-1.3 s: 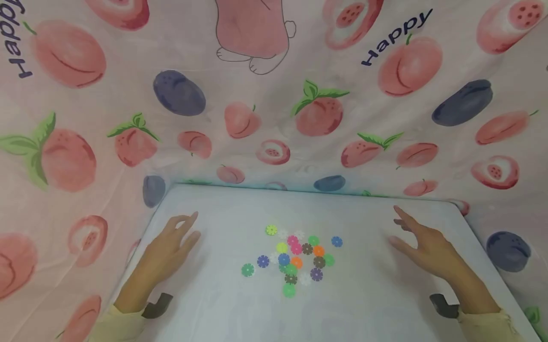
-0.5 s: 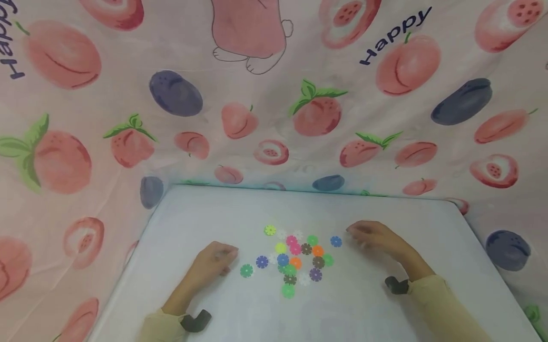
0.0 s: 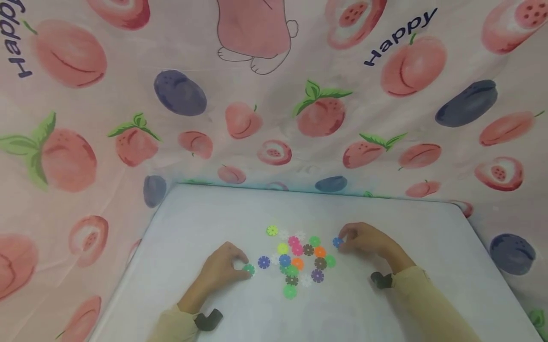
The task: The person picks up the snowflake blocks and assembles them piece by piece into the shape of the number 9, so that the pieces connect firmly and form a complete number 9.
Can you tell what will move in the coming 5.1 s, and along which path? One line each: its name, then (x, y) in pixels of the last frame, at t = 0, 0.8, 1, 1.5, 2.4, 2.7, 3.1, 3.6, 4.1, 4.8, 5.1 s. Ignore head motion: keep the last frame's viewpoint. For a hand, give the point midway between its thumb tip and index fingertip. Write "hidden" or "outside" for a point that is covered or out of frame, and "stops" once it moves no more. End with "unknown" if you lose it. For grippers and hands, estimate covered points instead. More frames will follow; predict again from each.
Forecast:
teal-green snowflake block: (249, 270) (255, 262) (255, 262) (264, 253) (285, 241) (289, 238) (293, 243) (291, 246) (291, 249) hidden hidden
blue snowflake block: (337, 242) (339, 243) (339, 243) (336, 238) (314, 237) (307, 237) (302, 240) (298, 244) (298, 247) (295, 246) (290, 246)
left hand: (250, 267) (256, 263) (256, 262) (264, 247) (283, 239) (287, 237) (291, 240) (290, 243) (289, 247) (295, 246) (290, 248)
right hand: (340, 243) (340, 243) (341, 243) (336, 239) (317, 239) (311, 239) (307, 241) (303, 246) (303, 246) (301, 246) (305, 240)

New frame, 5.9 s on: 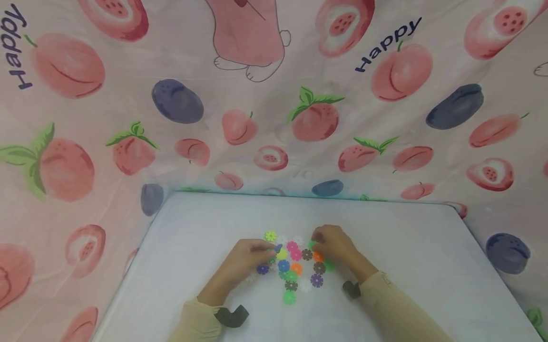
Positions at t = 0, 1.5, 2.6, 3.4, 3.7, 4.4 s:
teal-green snowflake block: hidden (276, 254) (277, 255) (274, 256) (274, 263) (276, 269)
light green snowflake block: (313, 244) (292, 246) (289, 250) (289, 245) (287, 249) (285, 252)
right hand: (314, 245) (294, 245) (294, 251) (293, 241) stops

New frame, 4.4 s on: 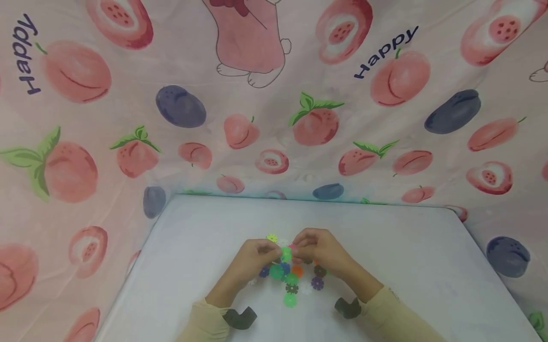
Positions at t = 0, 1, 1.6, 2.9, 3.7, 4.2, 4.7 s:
teal-green snowflake block: (277, 272) (272, 271) (271, 269) (274, 266) (271, 265) (271, 268) (267, 265)
brown snowflake block: (307, 258) (307, 258) (308, 258) (294, 243) (290, 245) (288, 249) (287, 244)
right hand: (294, 248) (309, 251) (309, 258) (299, 243) (296, 248) (296, 250) (293, 246)

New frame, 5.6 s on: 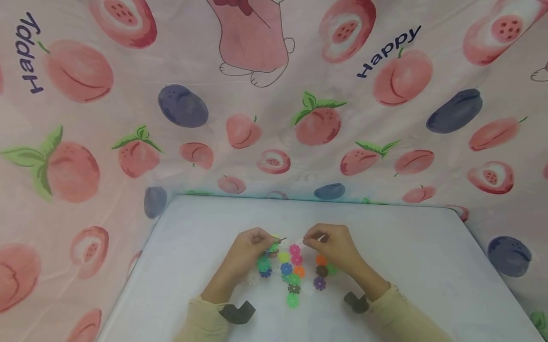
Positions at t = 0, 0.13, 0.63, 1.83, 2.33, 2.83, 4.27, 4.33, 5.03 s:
light green snowflake block: (274, 247) (271, 247) (271, 245) (270, 245) (271, 246) (273, 248) (269, 248) (268, 248) (263, 251)
orange snowflake block: (321, 259) (321, 259) (321, 259) (299, 239) (292, 238) (292, 238) (284, 238) (283, 237) (277, 239)
right hand: (305, 241) (310, 241) (321, 258) (301, 237) (296, 236) (295, 236) (290, 239) (289, 239) (298, 237)

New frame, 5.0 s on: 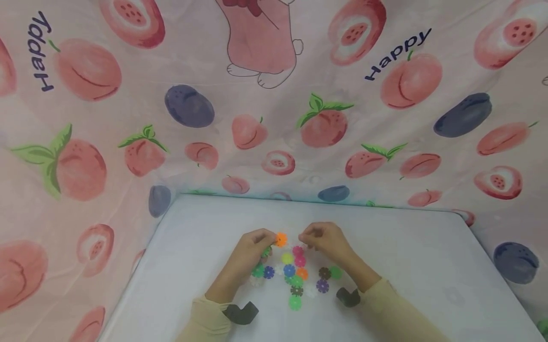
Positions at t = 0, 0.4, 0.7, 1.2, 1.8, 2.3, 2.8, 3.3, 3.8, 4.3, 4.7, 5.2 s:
teal-green snowflake block: (259, 272) (259, 273) (260, 274) (267, 276) (269, 277) (270, 278) (272, 282) (266, 284) (258, 279) stops
white snowflake block: hidden (304, 244) (305, 244) (306, 238) (293, 239) (292, 238) (290, 241) (289, 244) (284, 241) (280, 239) stops
right hand: (301, 238) (305, 244) (306, 247) (307, 240) (297, 242) (296, 241) (295, 244) (293, 246) (290, 243) (300, 250) (300, 260) (297, 257)

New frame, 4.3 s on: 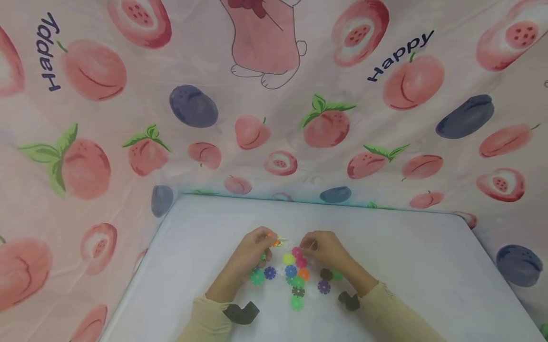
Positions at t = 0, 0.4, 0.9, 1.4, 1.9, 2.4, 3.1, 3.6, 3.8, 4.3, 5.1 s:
pink snowflake block: (301, 262) (301, 261) (299, 259) (295, 242) (292, 240) (290, 240) (289, 242) (287, 242) (288, 243) (285, 238) (282, 235)
right hand: (302, 250) (302, 260) (299, 258) (297, 241) (296, 238) (294, 239) (294, 242) (291, 243) (293, 245) (300, 263) (301, 268)

